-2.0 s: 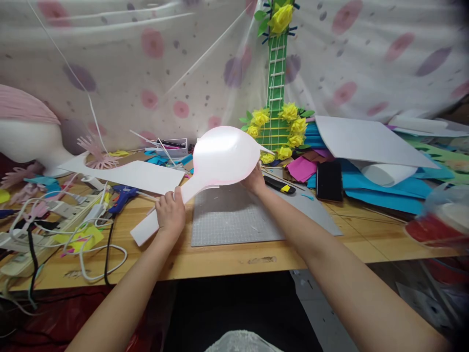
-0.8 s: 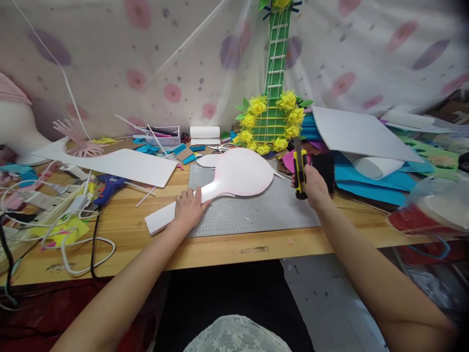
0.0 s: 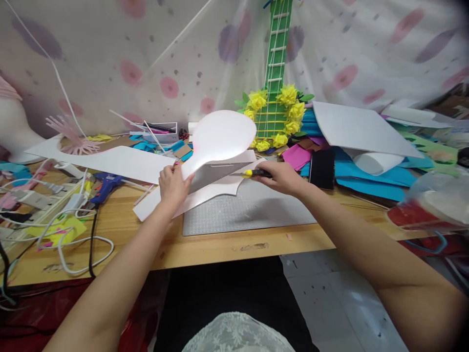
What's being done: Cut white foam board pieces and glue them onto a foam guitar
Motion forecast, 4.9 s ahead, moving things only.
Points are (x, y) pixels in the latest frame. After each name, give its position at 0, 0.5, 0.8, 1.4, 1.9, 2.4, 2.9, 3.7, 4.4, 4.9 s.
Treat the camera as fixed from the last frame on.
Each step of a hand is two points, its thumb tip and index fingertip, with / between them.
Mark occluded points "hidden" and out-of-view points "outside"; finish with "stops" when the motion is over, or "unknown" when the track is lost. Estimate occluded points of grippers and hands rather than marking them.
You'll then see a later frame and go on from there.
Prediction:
white foam guitar cutout: (215, 145) (209, 162) stops
black and yellow utility knife: (256, 173) (224, 187) (220, 186) (234, 183) (245, 183) (268, 183) (231, 185) (223, 181) (231, 182) (248, 168)
white foam offcut with curved notch: (209, 192) (209, 192) (209, 192) (209, 192) (209, 192) (209, 192) (209, 192) (209, 192) (209, 192) (224, 188)
left hand: (191, 176)/(180, 166) (210, 191)/(214, 185) (210, 192)/(214, 185) (210, 192)/(214, 185) (210, 192)/(213, 185) (210, 191)/(213, 184) (210, 191)/(214, 185) (211, 191)/(214, 185) (211, 191)/(214, 185) (215, 196)/(214, 182)
right hand: (253, 178)/(254, 175) (225, 191)/(231, 184) (223, 190)/(228, 183) (236, 186)/(239, 181) (245, 188)/(248, 183) (266, 190)/(272, 186) (233, 187)/(235, 182) (223, 182)/(224, 177) (234, 185)/(234, 180) (246, 174)/(246, 171)

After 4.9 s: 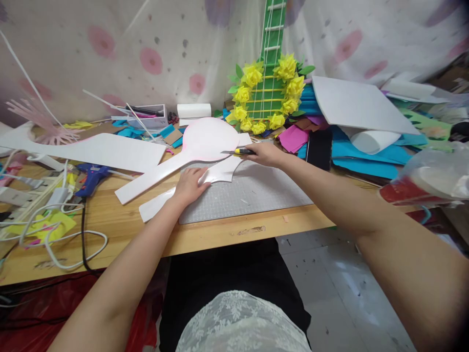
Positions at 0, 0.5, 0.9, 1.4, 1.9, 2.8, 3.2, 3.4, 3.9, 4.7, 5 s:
black and yellow utility knife: (243, 152) (264, 158) (280, 166) (280, 166) (280, 166) (280, 166) (280, 166) (280, 166) (269, 161) (235, 166) (228, 171)
white foam offcut with curved notch: (218, 172) (210, 139) (210, 150) (206, 166) (200, 164) (189, 169) (239, 119) (240, 125) (224, 158) (256, 138) (256, 138)
left hand: (210, 183)/(208, 168) (195, 160)/(191, 157) (210, 146)/(210, 148) (199, 148)/(206, 151) (197, 147)/(197, 147) (178, 151)/(185, 150) (178, 171)/(168, 159) (201, 159)/(194, 148) (210, 184)/(202, 168) (223, 179)/(220, 176) (222, 180)/(219, 178)
right hand: (241, 158)/(242, 155) (260, 159)/(268, 154) (212, 126)/(216, 138) (201, 140)/(206, 156) (196, 145)/(204, 152) (206, 171)/(206, 170) (238, 142)/(243, 141) (231, 145)/(238, 145) (265, 166)/(271, 162) (239, 168)/(231, 159) (230, 174)/(223, 167)

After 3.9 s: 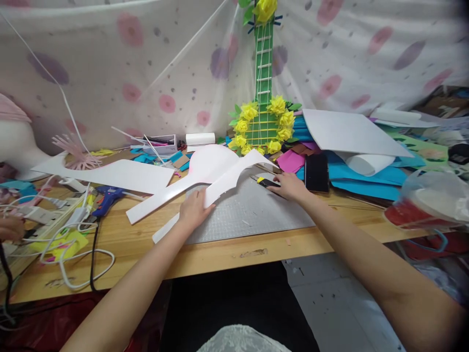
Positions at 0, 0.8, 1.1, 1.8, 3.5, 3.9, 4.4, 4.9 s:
white foam guitar cutout: (205, 168) (205, 168) (205, 168) (205, 168) (219, 127) (217, 114) (226, 114) (224, 116)
black and yellow utility knife: (268, 183) (236, 189) (230, 192) (257, 206) (289, 193) stops
white foam offcut with curved notch: (222, 184) (237, 169) stops
large wavy white foam board: (119, 174) (119, 174) (119, 174) (119, 174) (125, 176) (130, 166) (124, 163) (111, 121)
left hand: (213, 204)/(207, 190) (226, 200)/(223, 197) (224, 201)/(222, 199) (224, 200)/(219, 197) (158, 183)/(159, 180) (168, 171)/(166, 170) (163, 155)/(160, 154) (174, 159)/(172, 156)
right hand: (265, 187)/(271, 184) (240, 189)/(233, 181) (232, 195)/(226, 189) (259, 206)/(249, 200) (224, 185)/(226, 181) (227, 184)/(228, 179) (235, 185)/(236, 180) (235, 185)/(235, 180)

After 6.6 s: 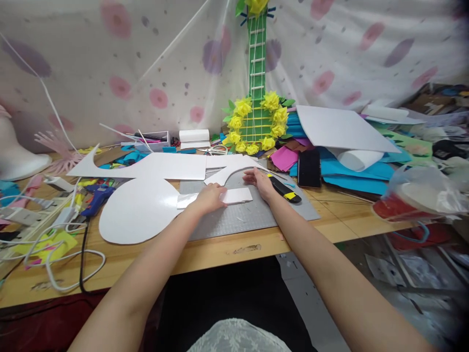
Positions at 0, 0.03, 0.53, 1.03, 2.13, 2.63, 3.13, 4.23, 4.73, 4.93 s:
rectangular white foam strip: (226, 198) (226, 198) (228, 196) (229, 197) (217, 199) (213, 190) (201, 185) (242, 184) (222, 174) (215, 174)
blue hot glue gun: (97, 197) (97, 197) (97, 197) (97, 197) (97, 197) (96, 194) (78, 171) (220, 158) (256, 159) (255, 161)
left hand: (226, 206)/(227, 192) (227, 206)/(228, 192) (231, 206)/(231, 192) (232, 205)/(230, 194) (137, 158)/(133, 150) (105, 198)/(93, 197) (86, 185)/(70, 178) (216, 171)/(216, 163) (221, 182)/(219, 176) (215, 173)/(210, 173)
right hand: (255, 166)/(246, 173) (258, 166)/(248, 173) (260, 167)/(251, 173) (245, 179)/(242, 181) (240, 188)/(238, 184) (234, 182)/(233, 187) (205, 187)/(206, 187) (210, 160)/(209, 161) (248, 165)/(249, 167) (247, 165)/(249, 169)

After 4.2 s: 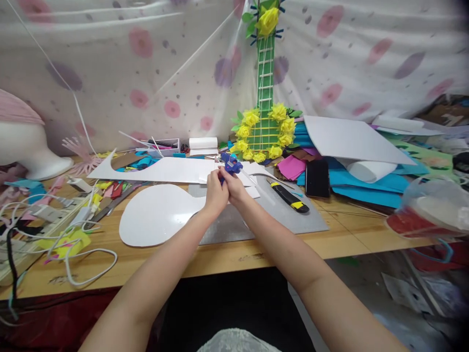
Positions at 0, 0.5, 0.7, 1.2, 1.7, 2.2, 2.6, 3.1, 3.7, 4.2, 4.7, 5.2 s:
rectangular white foam strip: (249, 191) (229, 180) (222, 180) (200, 177) (201, 174) (203, 179) (205, 187) (206, 191) (201, 190) (200, 187) stops
blue hot glue gun: (229, 164) (263, 167) (262, 168) (235, 181) (217, 189) (225, 179) (237, 168) (246, 166) (243, 163) (245, 166) (241, 173) (233, 185)
left hand: (224, 177)/(224, 169) (228, 187)/(226, 181) (223, 178)/(218, 179) (198, 170)/(209, 177) (196, 167)/(211, 173) (201, 171)/(214, 177) (204, 177)/(216, 186) (207, 183)/(212, 186) (201, 181)/(212, 190) (200, 181)/(211, 189) (200, 179)/(211, 188) (203, 178)/(212, 187)
right hand: (219, 167)/(218, 167) (255, 172)/(256, 174) (254, 172)/(256, 175) (233, 189)/(234, 194) (214, 198)/(222, 202) (219, 185)/(229, 191) (229, 172)/(239, 180) (238, 167)/(242, 173) (236, 165)/(241, 173) (236, 168)/(243, 177) (234, 177)/(243, 184) (228, 192)/(237, 196)

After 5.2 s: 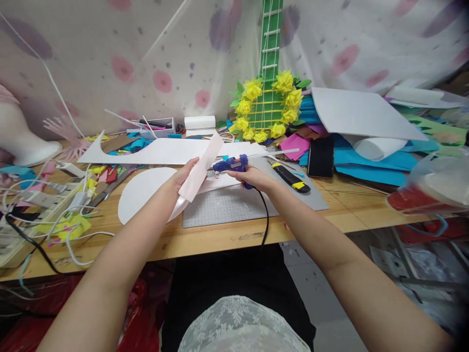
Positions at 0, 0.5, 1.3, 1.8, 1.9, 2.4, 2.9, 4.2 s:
rectangular white foam strip: (201, 168) (201, 167) (197, 155) (199, 154) (202, 150) (226, 174) (237, 174) (236, 176)
blue hot glue gun: (232, 166) (237, 159) (224, 168) (232, 155) (249, 146) (276, 156) (276, 157) (272, 157)
left hand: (200, 159)/(210, 169) (200, 157)/(212, 167) (196, 146)/(208, 152) (199, 140)/(207, 154) (205, 144)/(206, 155) (217, 185)/(216, 174) (228, 184)/(226, 173) (227, 185)/(225, 174)
right hand: (227, 173)/(236, 177) (228, 164)/(234, 171) (221, 179)/(228, 180) (227, 165)/(230, 170) (244, 151)/(242, 159) (268, 157)/(268, 161) (267, 160)/(268, 161) (266, 161)/(267, 161)

